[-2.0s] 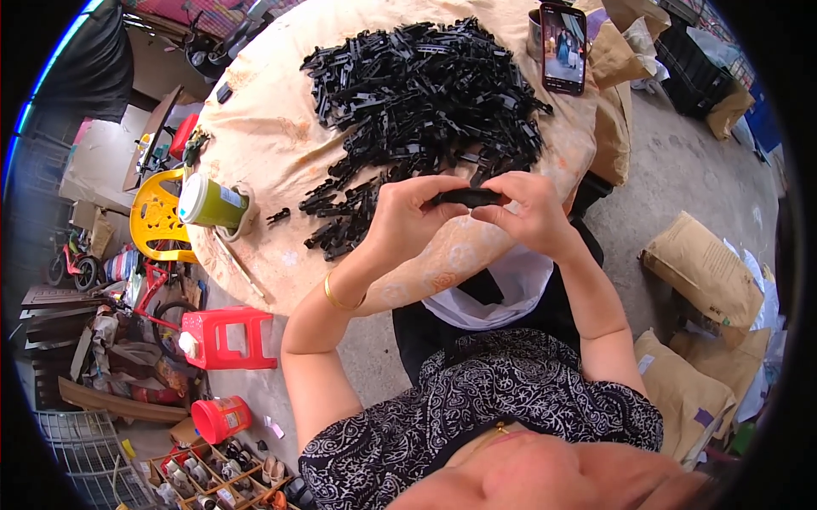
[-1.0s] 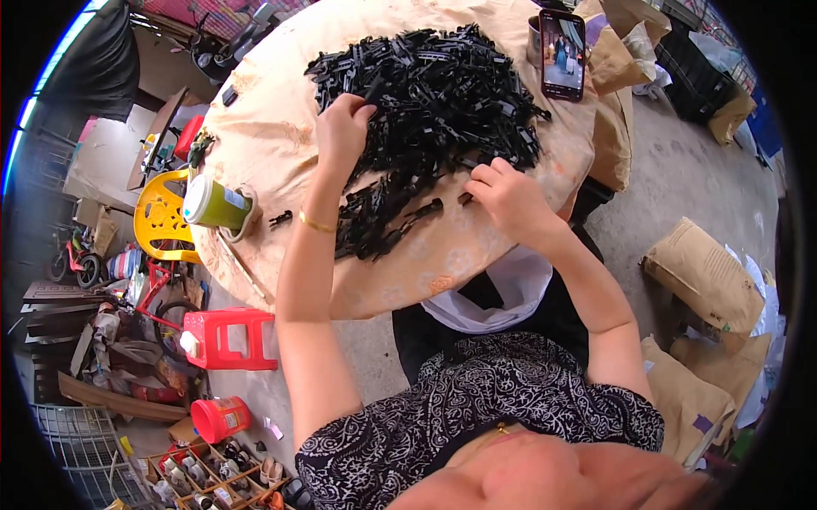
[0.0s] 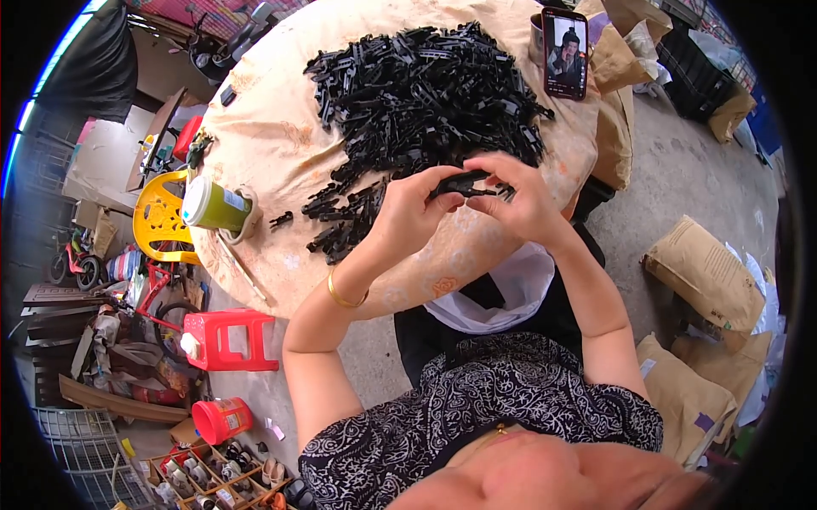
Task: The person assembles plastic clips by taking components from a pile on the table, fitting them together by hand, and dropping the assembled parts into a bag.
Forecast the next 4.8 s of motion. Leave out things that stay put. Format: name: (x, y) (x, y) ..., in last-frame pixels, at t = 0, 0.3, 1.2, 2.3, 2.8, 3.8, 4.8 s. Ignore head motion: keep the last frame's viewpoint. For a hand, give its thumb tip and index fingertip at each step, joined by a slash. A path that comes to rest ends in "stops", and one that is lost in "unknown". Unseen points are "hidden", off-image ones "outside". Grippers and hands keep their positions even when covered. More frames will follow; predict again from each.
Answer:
black plastic clip body: hidden hidden hidden (469, 174) (462, 186) (489, 250) (478, 264)
small black clip lever: hidden hidden hidden (508, 175) (488, 185) hidden hidden
small black clip lever: hidden hidden hidden hidden hidden (508, 186) (496, 173)
left hand: (455, 197)/(456, 172) (458, 200)/(465, 178) (396, 179)/(369, 145) (469, 186)/(475, 157) (470, 201)/(469, 168) (478, 264)/(491, 241) (417, 106)/(413, 91)
right hand: (472, 192)/(478, 157) (474, 207)/(475, 180) (438, 219)/(439, 194) (500, 178)/(505, 153) (483, 190)/(487, 174) (506, 204)/(509, 168) (514, 175)/(509, 163)

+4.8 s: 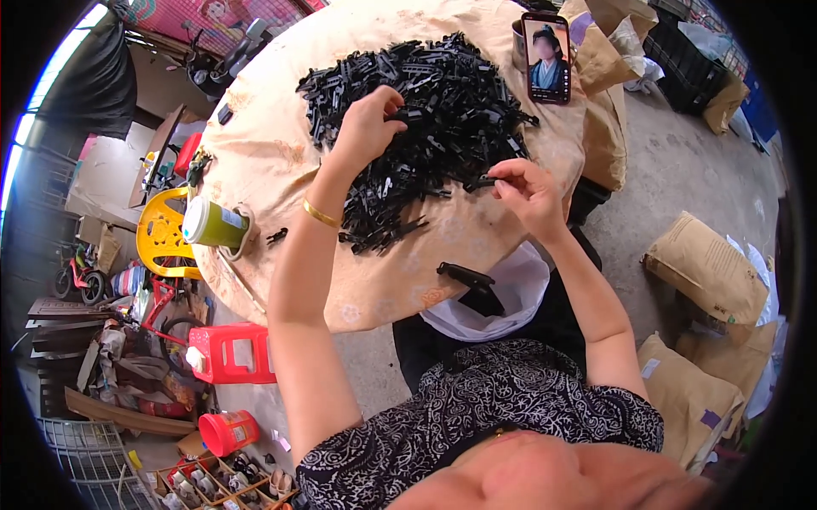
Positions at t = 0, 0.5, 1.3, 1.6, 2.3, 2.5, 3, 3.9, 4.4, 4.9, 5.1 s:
black plastic clip body: (403, 116) (445, 186) (463, 202) (467, 237) stops
small black clip lever: (481, 184) (472, 191) (480, 203) hidden hidden hidden hidden hidden hidden hidden hidden
black plastic clip body: hidden hidden hidden hidden hidden hidden (370, 114) (434, 185) (446, 193) (459, 204) (462, 202)
small black clip lever: hidden hidden hidden hidden (469, 191) (469, 195) (478, 167) (468, 189) (473, 201) (479, 205) (481, 205)
left hand: (402, 121)/(398, 106) (452, 200)/(462, 168) (464, 220)/(467, 193) (416, 130)/(417, 116) (382, 81)/(387, 64) (376, 93)/(387, 81) (379, 125)/(363, 114) (442, 188)/(431, 165) (452, 200)/(445, 171) (454, 210)/(455, 189) (455, 210)/(457, 190)
right hand: (500, 184)/(493, 173) (478, 187)/(476, 177) (474, 215)/(476, 191) (472, 247)/(479, 226) (479, 198)/(476, 187) (479, 199)/(472, 186) (473, 174)/(471, 155) (477, 189)/(473, 176) (468, 201)/(480, 169) (471, 218)/(477, 197) (471, 217)/(478, 196)

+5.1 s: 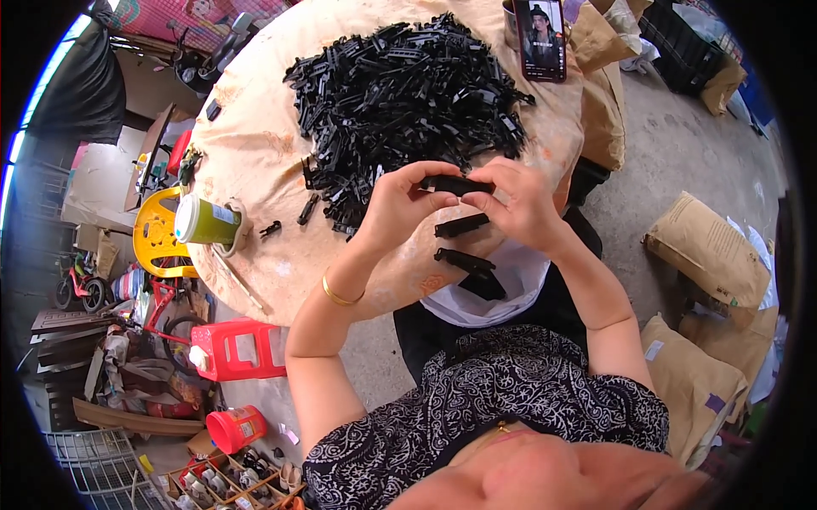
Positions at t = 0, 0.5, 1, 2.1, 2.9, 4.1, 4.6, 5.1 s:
black plastic clip body: (457, 185) (464, 192) (443, 211) stops
black plastic clip body: hidden hidden hidden (406, 136) (432, 160) (459, 226) stops
small black clip lever: hidden hidden (475, 182) (444, 156) (457, 160) hidden hidden hidden
black plastic clip body: hidden hidden hidden hidden hidden hidden (324, 137) (437, 167)
left hand: (451, 194)/(453, 172) (437, 167)/(456, 194) (441, 189)/(437, 187) (391, 121)/(392, 117) (442, 170)/(433, 151) (399, 172)/(391, 167) (317, 136)/(320, 130) (413, 166)/(434, 181)
right hand: (468, 200)/(475, 178) (473, 172)/(464, 183) (479, 189)/(480, 177) (454, 163)/(451, 150) (456, 168)/(457, 153) (481, 189)/(469, 177) (469, 184)/(456, 169) (466, 186)/(455, 170)

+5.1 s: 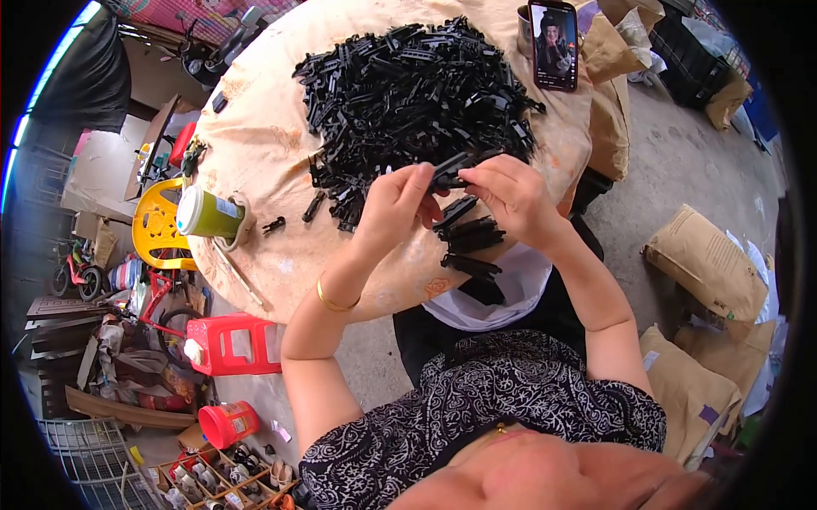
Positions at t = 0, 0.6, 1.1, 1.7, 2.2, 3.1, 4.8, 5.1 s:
pile of black plastic parts: (415, 106) (415, 106) (415, 106) (415, 106) (415, 106) (410, 117) (394, 143) (409, 140)
black plastic clip body: (477, 241) (477, 241) (477, 241) (466, 264) hidden hidden hidden hidden
black plastic clip body: (468, 229) (468, 229) (468, 229) (461, 254) hidden hidden hidden hidden
black plastic clip body: (447, 170) (449, 182) (456, 197) hidden hidden hidden hidden hidden
small black clip lever: (454, 182) (463, 194) (474, 197) hidden hidden hidden hidden hidden
left hand: (423, 167)/(444, 184) (452, 203)/(442, 183) (458, 208)/(448, 191) (448, 274)/(444, 255) (431, 245)/(430, 236) (309, 46)/(314, 57) (343, 131)/(337, 115) (344, 148)/(342, 132)
right hand: (475, 191)/(465, 174) (469, 189)/(469, 156) (470, 207)/(467, 182) (468, 287)/(449, 237) (508, 306)/(505, 293) (403, 27)/(412, 17) (375, 138)/(362, 102) (461, 177)/(453, 163)

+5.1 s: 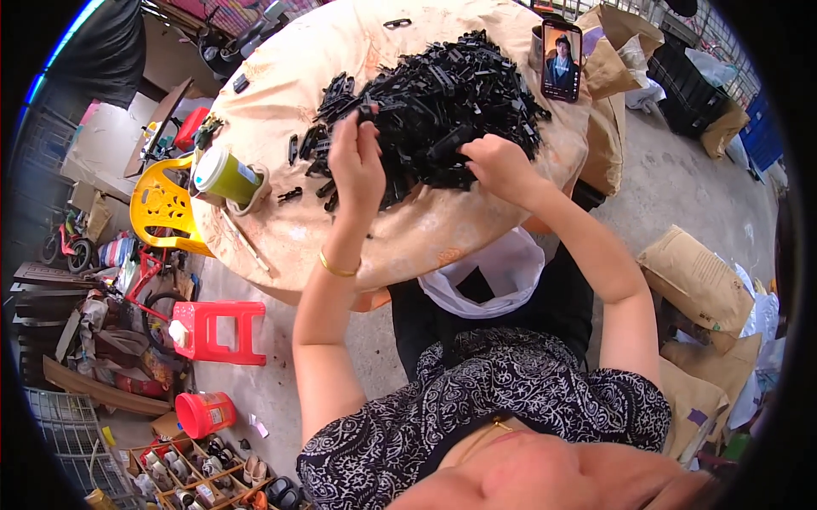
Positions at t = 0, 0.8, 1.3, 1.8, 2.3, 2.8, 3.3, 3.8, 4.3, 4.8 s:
black plastic clip body: (366, 115) (467, 214) (484, 215) (489, 230) (492, 229) hidden hidden hidden hidden hidden
black plastic clip body: hidden hidden hidden hidden hidden hidden (445, 144) (468, 178) (473, 195) (478, 213)
small black clip lever: hidden hidden hidden hidden hidden hidden (468, 164) (479, 183) hidden hidden
left hand: (374, 123)/(373, 110) (467, 212)/(466, 189) (480, 222)/(471, 203) (487, 244)/(475, 225) (487, 237)/(476, 209) (449, 161)/(444, 148) (433, 148)/(432, 148) (453, 170)/(466, 172) (468, 212)/(464, 188) (483, 228)/(475, 205)
right hand: (471, 166)/(464, 154) (509, 215)/(500, 203) (500, 228)/(498, 211) (502, 250)/(499, 215) (504, 244)/(508, 221) (492, 204)/(492, 193) (489, 169)/(488, 162) (502, 189)/(498, 182) (488, 212)/(487, 180) (494, 222)/(496, 210)

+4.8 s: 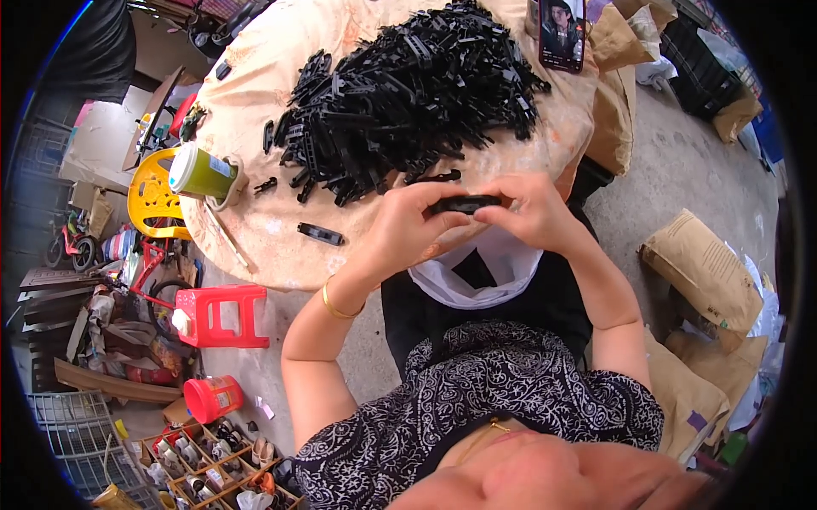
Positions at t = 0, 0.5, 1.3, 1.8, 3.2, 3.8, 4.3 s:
black plastic clip body: hidden (428, 163) (442, 174) (450, 181) hidden hidden hidden
small black clip lever: (442, 176) (439, 182) (467, 186) (474, 188) hidden hidden hidden
black plastic clip body: hidden hidden hidden hidden (360, 127) (429, 144) (444, 163)
small black clip lever: hidden hidden hidden hidden (456, 146) (473, 139) (458, 168)
left hand: (469, 221)/(462, 194) (418, 172)/(425, 148) (430, 155)/(443, 163) (452, 200)/(448, 172) (349, 133)/(349, 120) (410, 144)/(424, 144) (445, 172)/(448, 161)
right hand: (482, 215)/(485, 200) (453, 188)/(452, 177) (469, 198)/(467, 179) (475, 197)/(478, 177) (468, 153)/(462, 144) (494, 141)/(487, 135) (471, 171)/(466, 159)

